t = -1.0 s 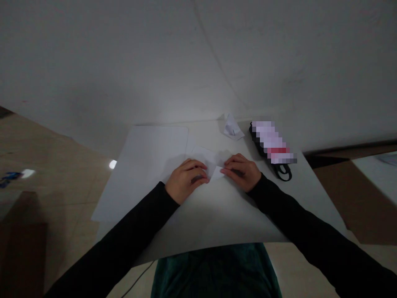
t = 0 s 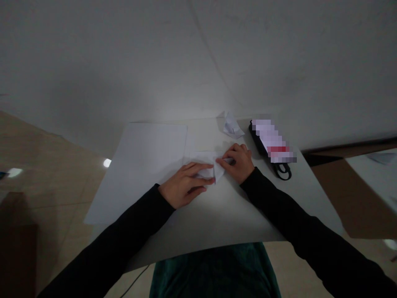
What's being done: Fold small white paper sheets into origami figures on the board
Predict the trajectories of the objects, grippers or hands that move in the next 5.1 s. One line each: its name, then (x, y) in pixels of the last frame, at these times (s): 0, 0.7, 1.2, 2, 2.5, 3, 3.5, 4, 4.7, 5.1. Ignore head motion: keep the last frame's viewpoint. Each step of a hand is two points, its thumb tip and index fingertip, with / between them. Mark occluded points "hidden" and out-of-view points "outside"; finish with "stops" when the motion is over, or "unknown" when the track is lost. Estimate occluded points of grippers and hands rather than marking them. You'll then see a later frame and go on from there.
left hand: (206, 189)/(215, 183) (207, 189)/(220, 180) (207, 189)/(220, 181) (206, 189)/(220, 180) (208, 182)/(221, 177) (216, 181)/(218, 178) (219, 180)/(218, 178) (220, 187)/(218, 177) (215, 188)/(218, 178) (213, 189)/(219, 179)
right hand: (217, 161)/(223, 163) (216, 160)/(223, 163) (216, 160)/(222, 163) (216, 161)/(222, 163) (215, 160)/(222, 163) (218, 159)/(222, 156) (231, 180)/(221, 177) (232, 179)/(221, 178) (236, 179)/(224, 176) (239, 166)/(229, 163)

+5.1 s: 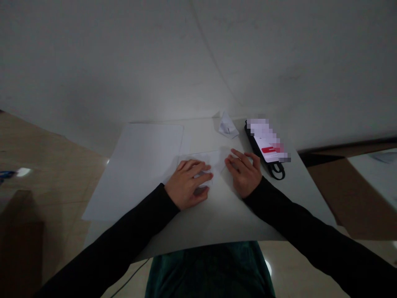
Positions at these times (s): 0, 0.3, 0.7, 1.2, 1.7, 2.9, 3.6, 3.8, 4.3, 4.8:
left hand: (207, 188)/(213, 178) (202, 189)/(214, 177) (181, 184)/(207, 177) (196, 175)/(200, 177) (206, 169)/(200, 169) (206, 166)/(199, 165) (207, 167)/(200, 165) (206, 167)/(202, 162) (206, 173)/(207, 172) (203, 189)/(211, 185)
right hand: (233, 166)/(224, 163) (223, 179)/(216, 176) (229, 184)/(212, 183) (232, 183)/(212, 183) (230, 183)/(212, 184) (221, 187)/(208, 179) (221, 190)/(207, 175) (221, 189)/(206, 176) (222, 183)/(206, 173) (223, 178)/(205, 172)

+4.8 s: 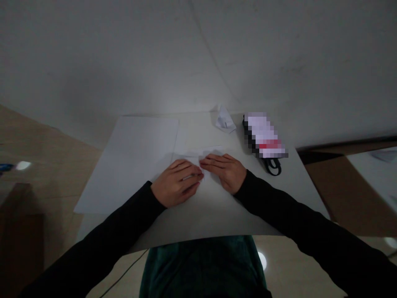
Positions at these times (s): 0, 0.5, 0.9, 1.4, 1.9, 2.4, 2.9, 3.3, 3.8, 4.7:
left hand: (197, 183)/(205, 179) (195, 191)/(208, 182) (195, 196)/(209, 184) (193, 198)/(197, 170) (201, 208)/(207, 180) (197, 203)/(204, 175) (200, 168)/(198, 158) (194, 160)/(189, 144) (193, 160)/(188, 146) (193, 162)/(197, 148)
right hand: (218, 173)/(200, 166) (217, 172)/(199, 167) (217, 172)/(200, 167) (218, 171)/(200, 167) (218, 171)/(199, 168) (217, 172)/(200, 168) (200, 163)/(202, 160) (199, 161)/(204, 144) (206, 155)/(208, 146) (206, 156)/(204, 151)

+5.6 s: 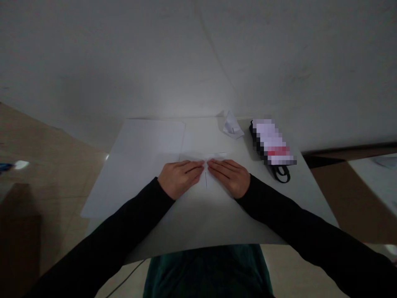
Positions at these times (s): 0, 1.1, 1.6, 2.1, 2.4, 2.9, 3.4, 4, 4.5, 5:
small white folded paper sheet: (206, 170) (206, 172) (208, 168) (212, 166) (213, 161) (220, 154) (212, 183) (217, 184) (216, 187) (212, 187)
left hand: (200, 174)/(204, 170) (194, 184)/(189, 171) (198, 182)/(199, 160) (208, 176)/(217, 157) (201, 169)/(212, 155) (215, 165)/(216, 169) (213, 182)/(211, 169) (208, 183)/(216, 175) (207, 192)/(215, 183) (203, 194)/(211, 183)
right hand: (216, 174)/(207, 170) (230, 170)/(220, 168) (229, 169)/(223, 166) (227, 168)/(221, 159) (230, 167)/(225, 155) (222, 167)/(223, 162) (217, 178)/(217, 177) (224, 179)/(219, 179) (222, 182)/(220, 183) (224, 187)/(216, 183)

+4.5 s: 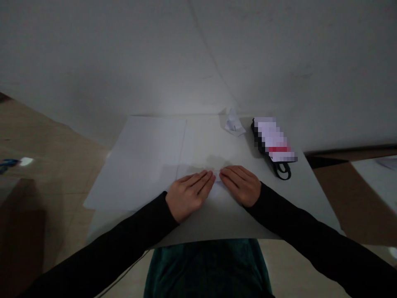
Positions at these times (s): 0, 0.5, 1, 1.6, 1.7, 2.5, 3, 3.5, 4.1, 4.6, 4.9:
small white folded paper sheet: (216, 182) (213, 182) (215, 184) (213, 183) (215, 182) (216, 173) (216, 166) (213, 165) (211, 174) (207, 176) (204, 176)
left hand: (208, 187)/(216, 178) (204, 188)/(211, 178) (208, 185)/(211, 179) (204, 184)/(196, 173) (203, 183)/(194, 174) (209, 192)/(214, 165) (201, 165)/(208, 157) (207, 172)/(200, 168) (217, 180)/(211, 177) (214, 184)/(208, 182) (211, 185)/(208, 182)
right hand: (222, 177)/(220, 178) (225, 182)/(217, 178) (213, 179)/(208, 174) (229, 175)/(221, 169) (232, 174)/(224, 169) (232, 175)/(225, 165) (234, 168)/(226, 162) (230, 170)/(232, 161) (230, 166)/(223, 171) (227, 181)/(221, 181) (222, 182)/(219, 181)

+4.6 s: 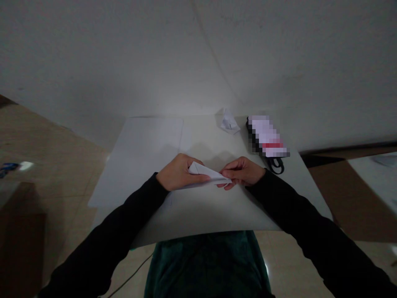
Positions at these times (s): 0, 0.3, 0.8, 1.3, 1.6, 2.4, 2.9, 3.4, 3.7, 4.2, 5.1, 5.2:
small white folded paper sheet: (204, 172) (202, 172) (201, 171) (201, 164) (209, 144) (196, 141) (197, 147) (204, 147) (202, 155) (201, 153) (213, 153) (213, 153)
left hand: (210, 179)/(205, 178) (208, 180)/(205, 178) (205, 177)/(204, 175) (198, 163)/(198, 160) (209, 165)/(209, 155) (210, 157)/(202, 154) (189, 165)/(189, 147) (194, 156)/(193, 152) (199, 171)/(199, 165) (202, 166)/(197, 160) (195, 157)/(198, 148) (194, 155)/(195, 140)
right hand: (223, 176)/(217, 177) (218, 177)/(216, 177) (215, 179)/(215, 181) (216, 169)/(216, 173) (223, 156)/(223, 159) (221, 162)/(224, 159) (226, 162)/(228, 158) (224, 158)/(223, 158) (220, 164)/(220, 163) (219, 166)/(219, 163) (218, 171)/(214, 165) (218, 171)/(214, 166)

